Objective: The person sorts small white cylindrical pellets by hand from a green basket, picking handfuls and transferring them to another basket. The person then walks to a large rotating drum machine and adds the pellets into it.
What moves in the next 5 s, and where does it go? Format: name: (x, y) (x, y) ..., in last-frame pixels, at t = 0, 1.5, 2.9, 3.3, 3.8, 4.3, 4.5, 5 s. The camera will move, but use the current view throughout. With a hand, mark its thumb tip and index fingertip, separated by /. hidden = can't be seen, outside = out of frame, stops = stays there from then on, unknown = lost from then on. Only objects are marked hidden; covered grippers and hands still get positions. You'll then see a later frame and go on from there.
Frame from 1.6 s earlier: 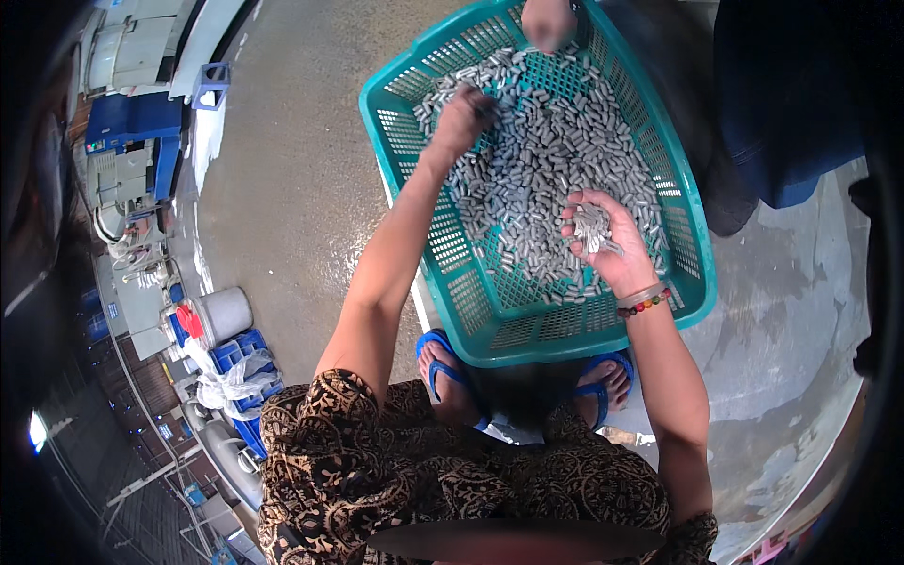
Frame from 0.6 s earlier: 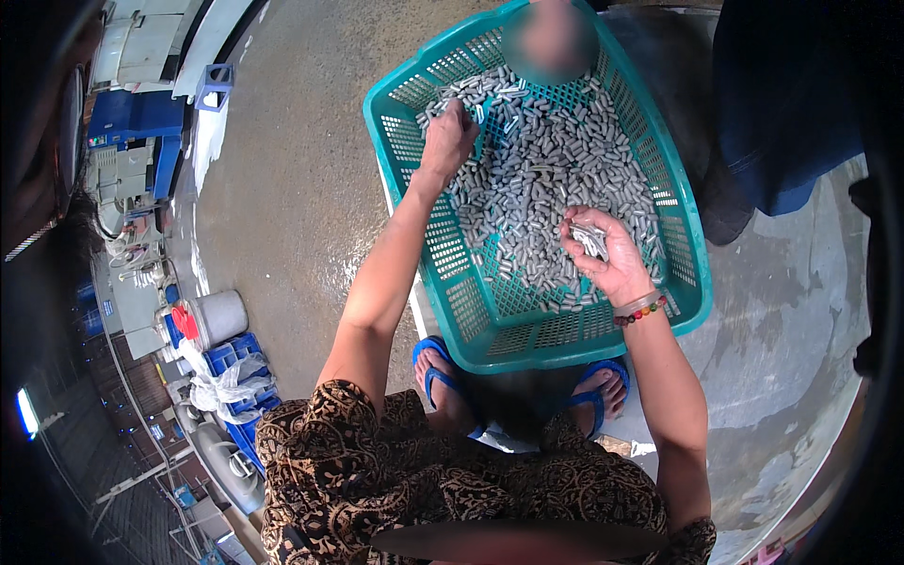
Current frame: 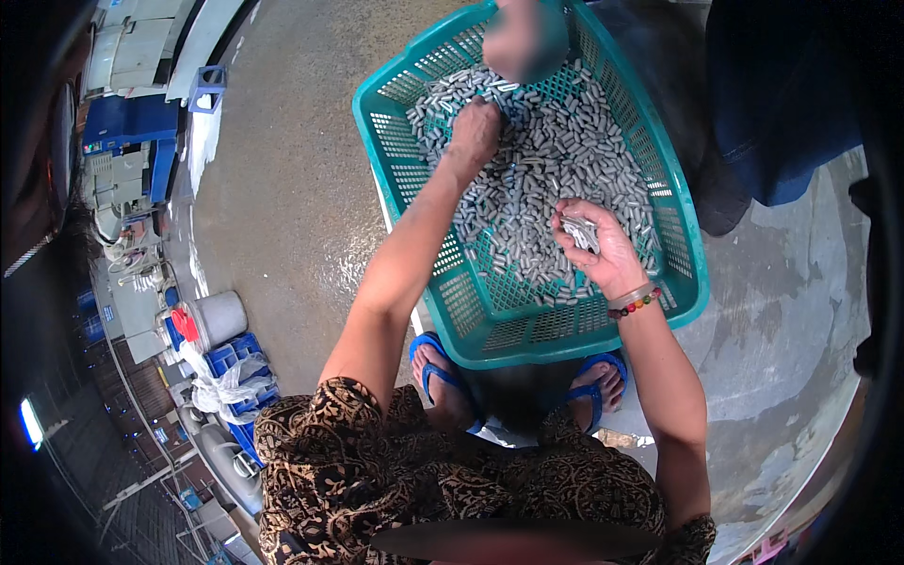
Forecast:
handful of small white pellets: (579, 232) (618, 204) (618, 206) (607, 211) stops
left hand: (495, 121)/(491, 118) (511, 155)/(510, 147) (533, 282)/(514, 274) (514, 253)/(502, 246) (589, 233)/(592, 205) (426, 148)/(428, 143) (433, 127)/(422, 120) (459, 161)/(461, 153)
right hand: (572, 209)/(563, 209) (621, 179)/(603, 173) (620, 179)/(605, 174) (608, 183)/(593, 183) (603, 183)/(592, 183) (603, 183)/(597, 195) (607, 182)/(601, 193) (611, 182)/(604, 191)

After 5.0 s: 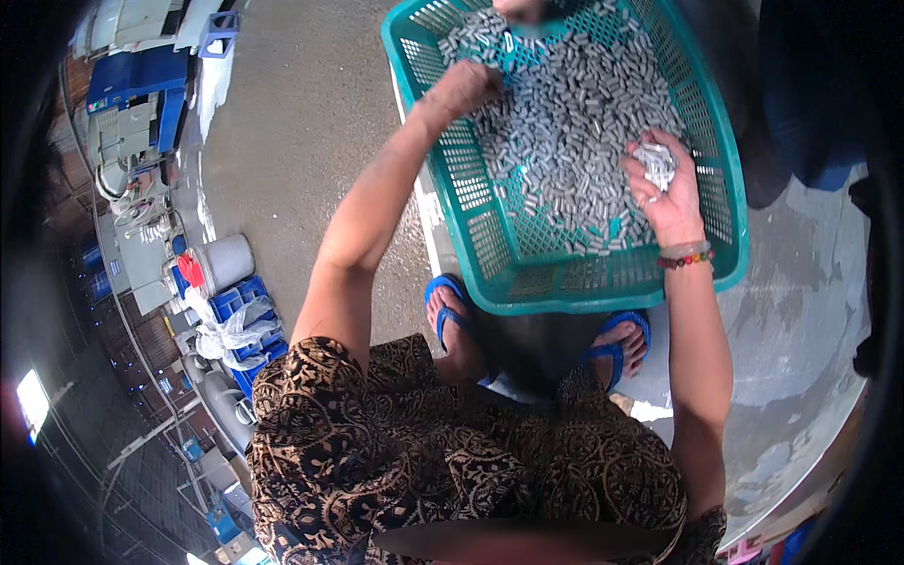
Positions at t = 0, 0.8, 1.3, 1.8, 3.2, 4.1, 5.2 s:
handful of small white pellets: (655, 164) (655, 160) (656, 164) (644, 173) (647, 173) (652, 171) (635, 178)
left hand: (493, 95)/(496, 87) (567, 145)/(561, 137) (642, 182)/(667, 166) (493, 47)/(481, 38) (504, 12)/(496, 14) (501, 51)/(483, 52) (475, 28)/(473, 28)
right hand: (658, 132)/(650, 139) (658, 126)/(649, 135) (663, 130)/(648, 122) (647, 130)/(639, 149) (651, 133)/(643, 149) (658, 131)/(650, 143) (636, 144)/(622, 155)

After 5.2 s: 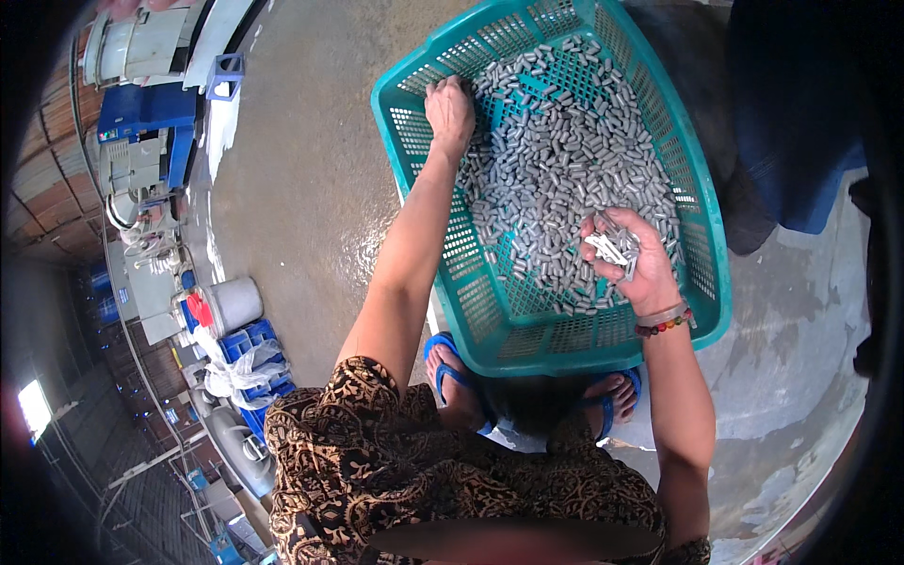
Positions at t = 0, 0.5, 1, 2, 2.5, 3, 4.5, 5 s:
handful of small white pellets: (614, 246) (614, 246) (617, 244) (622, 243) (625, 241) (624, 238) (673, 222) (735, 243)
left hand: (463, 89)/(461, 89) (498, 111)/(485, 100) (493, 93)/(485, 92) (475, 111)/(468, 106) (435, 83)/(443, 84) (497, 125)/(485, 120) (515, 182)/(497, 156) (547, 214)/(501, 170)
right hand: (615, 210)/(602, 224) (614, 208)/(604, 225) (619, 206)/(607, 223) (625, 200)/(615, 219) (629, 199)/(620, 219) (627, 198)/(616, 208) (688, 183)/(668, 181) (752, 193)/(731, 195)

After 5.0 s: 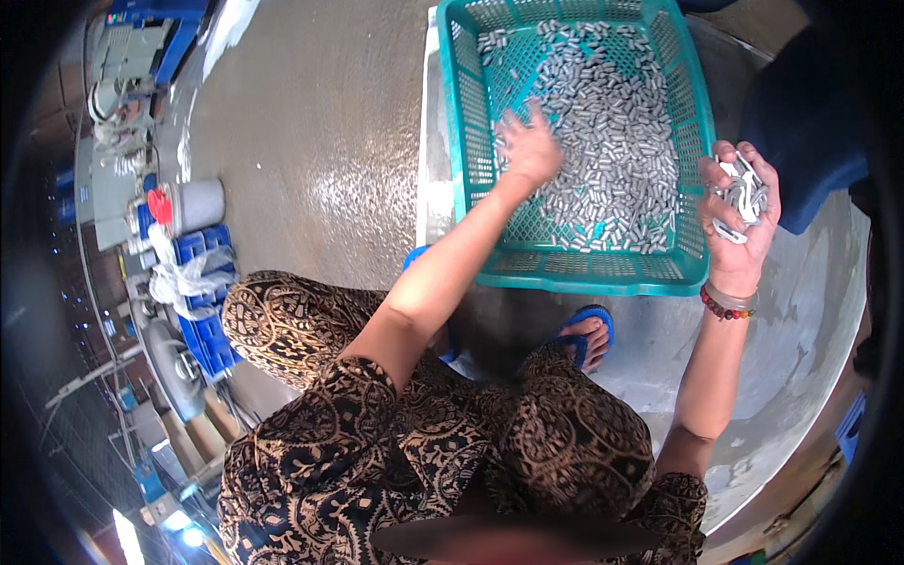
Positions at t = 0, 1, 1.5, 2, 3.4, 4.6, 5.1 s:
handful of small white pellets: (742, 194) (761, 173) (792, 256) (765, 340) (784, 288) (774, 262) (738, 247)
left hand: (565, 154)/(533, 106) (609, 176)/(613, 169) (645, 236)/(645, 227) (662, 225)/(664, 220) (651, 213)/(650, 210) (573, 153)/(599, 150) (578, 143)/(570, 128)
right hand: (758, 163)/(745, 158) (775, 138)/(771, 136) (812, 239)/(807, 226) (788, 320)/(784, 318) (810, 271)/(808, 268) (798, 245)/(796, 241) (761, 221)/(753, 216)

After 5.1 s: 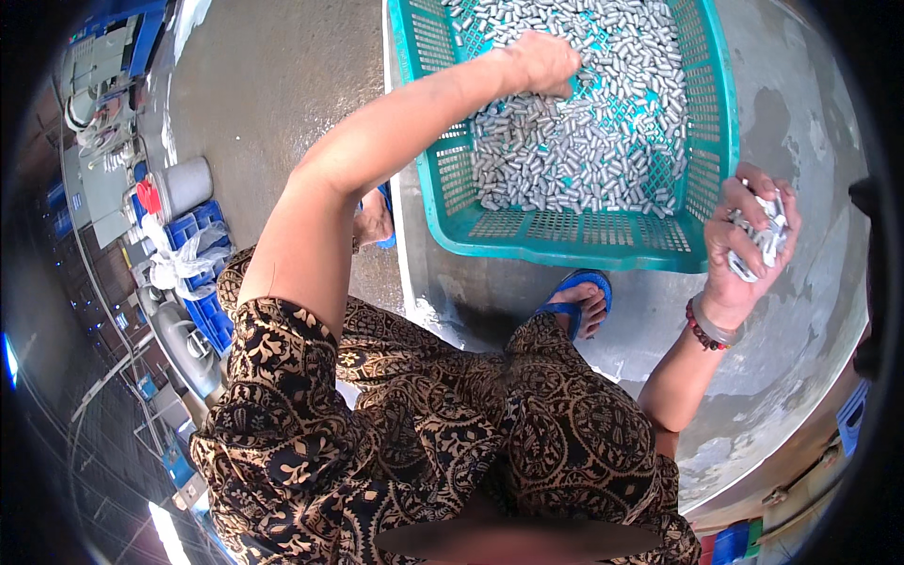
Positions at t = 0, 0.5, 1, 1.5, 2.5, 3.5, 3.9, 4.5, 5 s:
handful of small white pellets: (760, 230) (660, 126) (681, 145) (739, 194) (681, 225) hidden hidden hidden hidden
left hand: (566, 84)/(556, 66) (603, 44)/(605, 23) (652, 87)/(666, 71) (606, 148)/(634, 125) (428, 146)/(479, 139) (93, 113)/(104, 111) (130, 62)/(135, 69) unknown
right hand: (790, 202)/(782, 196) (678, 83)/(654, 76) (697, 109)/(673, 104) (759, 164)/(744, 159) (712, 199)/(689, 192) unknown

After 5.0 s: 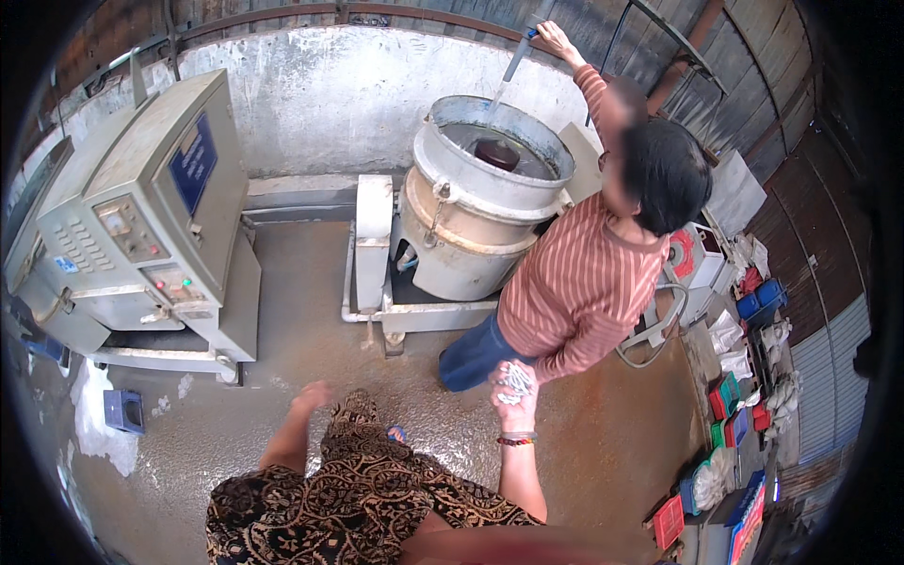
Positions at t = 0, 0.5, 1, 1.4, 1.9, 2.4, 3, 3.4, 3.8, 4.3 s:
handful of small white pellets: (514, 383) (523, 237) hidden hidden hidden hidden hidden hidden hidden hidden
left hand: (333, 395)/(330, 392) (310, 355)/(313, 355) (296, 324)/(299, 325) (300, 303)/(305, 303) (314, 321)/(319, 323) (334, 283)/(336, 287) (335, 283)/(336, 287) (331, 287)/(331, 292) (338, 284)/(339, 289) (329, 288)/(331, 292)
right hand: (523, 368)/(516, 365) (532, 225)/(526, 220) (550, 149)/(541, 162) (560, 121)/(554, 128) (458, 295)/(460, 303) (447, 470)/(448, 477) (435, 505)/(444, 505) (430, 498)/(440, 499) (457, 475)/(469, 473) (439, 478)/(451, 477)

